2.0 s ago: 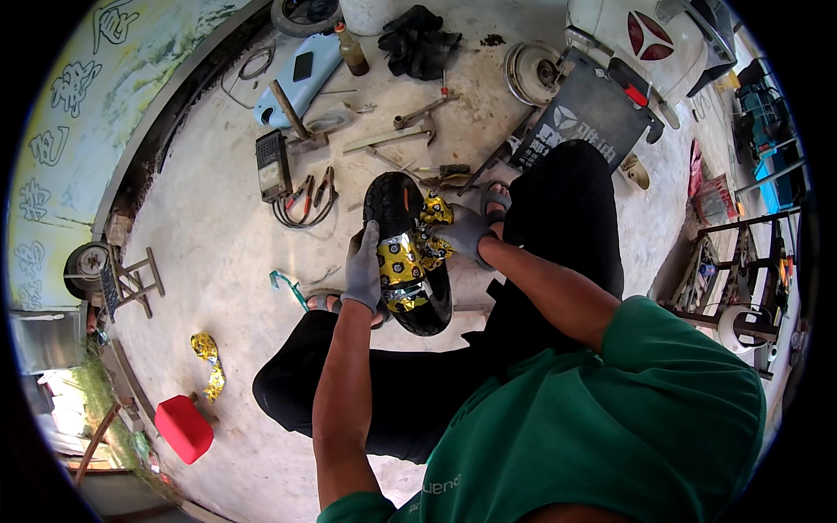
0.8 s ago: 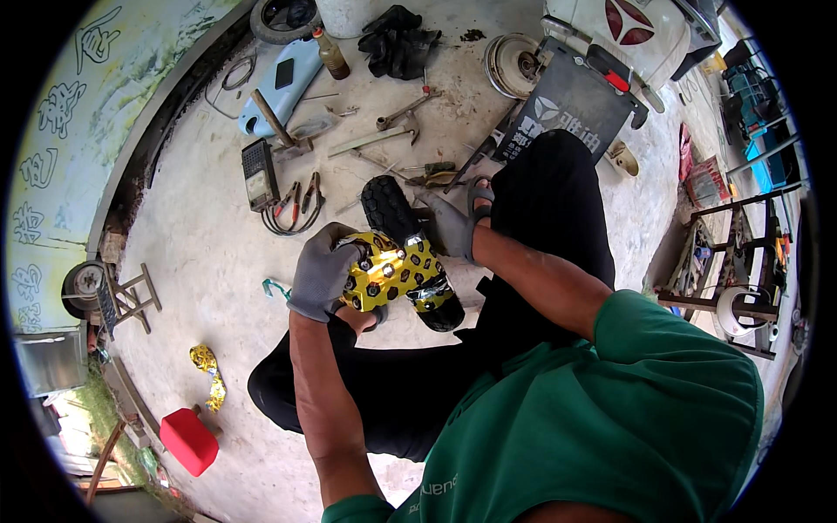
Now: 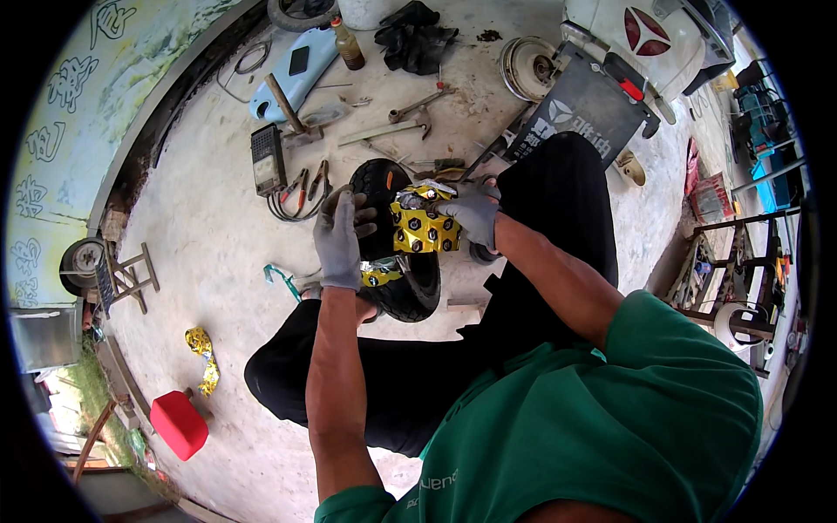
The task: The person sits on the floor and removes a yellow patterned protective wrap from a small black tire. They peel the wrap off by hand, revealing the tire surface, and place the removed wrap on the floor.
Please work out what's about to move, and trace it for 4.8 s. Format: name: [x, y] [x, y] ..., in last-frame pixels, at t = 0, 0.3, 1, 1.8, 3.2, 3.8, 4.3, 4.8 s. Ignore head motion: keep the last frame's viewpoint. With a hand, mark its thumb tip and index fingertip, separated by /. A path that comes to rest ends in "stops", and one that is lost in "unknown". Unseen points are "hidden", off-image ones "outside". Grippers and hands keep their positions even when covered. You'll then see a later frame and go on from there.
small black tire: [394, 241] [394, 235] [418, 239] [396, 227] [381, 259] [388, 254] [382, 260] [392, 250]
long yellow patterned foil wrap: [421, 225] [420, 229] [416, 281] [344, 267] [252, 242] [215, 233] [225, 224] [241, 292]
left hand: [350, 201]/[352, 193] [348, 217]/[360, 223] [397, 242]/[391, 232] [322, 249]/[312, 239] [217, 245]/[228, 221] [177, 254]/[189, 210] [160, 265]/[151, 247] [116, 350]/[112, 333]
right hand: [429, 210]/[424, 201] [427, 216]/[430, 203] [415, 237]/[411, 231] [413, 183]/[393, 198] [373, 242]/[394, 200] [357, 268]/[345, 229] [348, 250]/[350, 245] [381, 191]/[376, 193]

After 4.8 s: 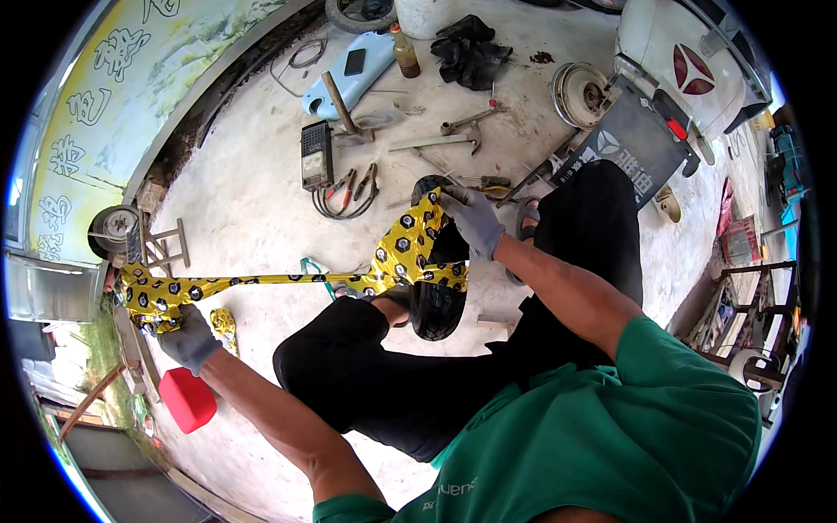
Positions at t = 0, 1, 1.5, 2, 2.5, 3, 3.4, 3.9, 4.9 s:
small black tire: [438, 258] [406, 254] [409, 224] [408, 213] [420, 196] [420, 196] [400, 202] [403, 210] [415, 201]
long yellow patterned foil wrap: [281, 277] [244, 393] [279, 366] [269, 333] [290, 317] stops
left hand: [145, 313]/[143, 296] [127, 484]/[125, 478] [213, 390]/[209, 386] [218, 343]/[213, 323] [291, 289]/[287, 271] [434, 237]/[425, 233] [450, 236]/[433, 223] [448, 234]/[434, 222] [412, 230]/[417, 232]
right hand: [436, 200]/[429, 201] [410, 194]/[420, 179] [441, 164]/[456, 169] [438, 159]/[459, 169] [444, 157]/[462, 159] [436, 184]/[457, 164] [430, 202]/[449, 173] [425, 202]/[441, 169] [441, 194]/[460, 177]

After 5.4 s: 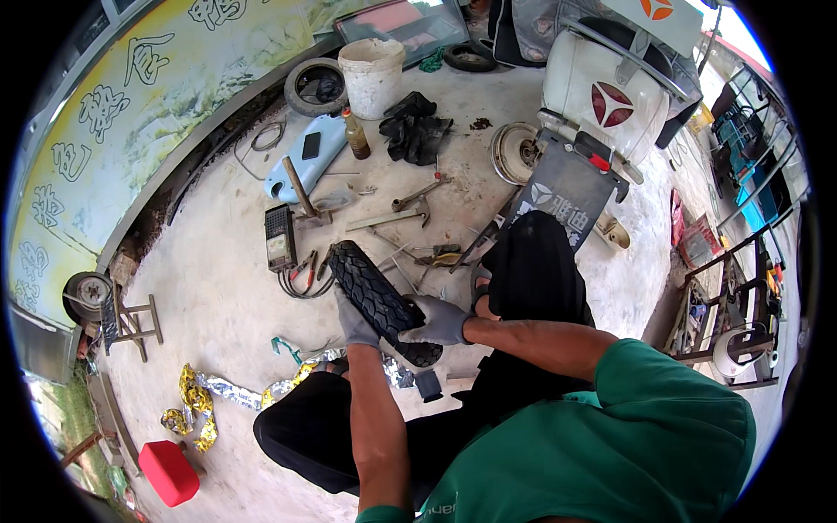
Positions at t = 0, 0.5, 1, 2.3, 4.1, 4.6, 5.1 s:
small black tire: [382, 302] [393, 285] [422, 294] [418, 276] [389, 314] [388, 318] [395, 301]
left hand: [339, 284]/[359, 266] [405, 281]/[416, 271] [408, 291]/[410, 279] [396, 256]/[416, 245] [369, 317]/[375, 317] [360, 319]/[363, 322] [385, 329]/[384, 321]
right hand: [405, 333]/[408, 298] [434, 239]/[423, 237] [424, 274]/[430, 268] [417, 245]/[423, 249] [378, 323]/[389, 291] [379, 322]/[390, 290] [381, 285]/[391, 269]

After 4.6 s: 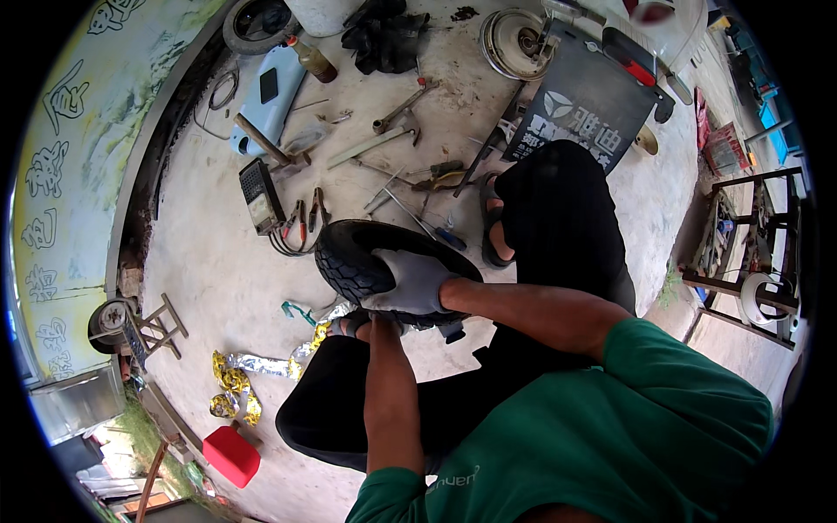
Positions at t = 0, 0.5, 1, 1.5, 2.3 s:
small black tire: [390, 271] [393, 253] [398, 267] [398, 270] [402, 252]
left hand: [363, 269]/[368, 269] [391, 276]/[388, 266] [410, 252]/[404, 241] [413, 258]/[414, 252] [366, 248]/[363, 252]
right hand: [373, 302]/[382, 251] [365, 261]/[377, 227] [395, 294]/[387, 253] [396, 302]/[388, 259] [387, 249]/[387, 225]

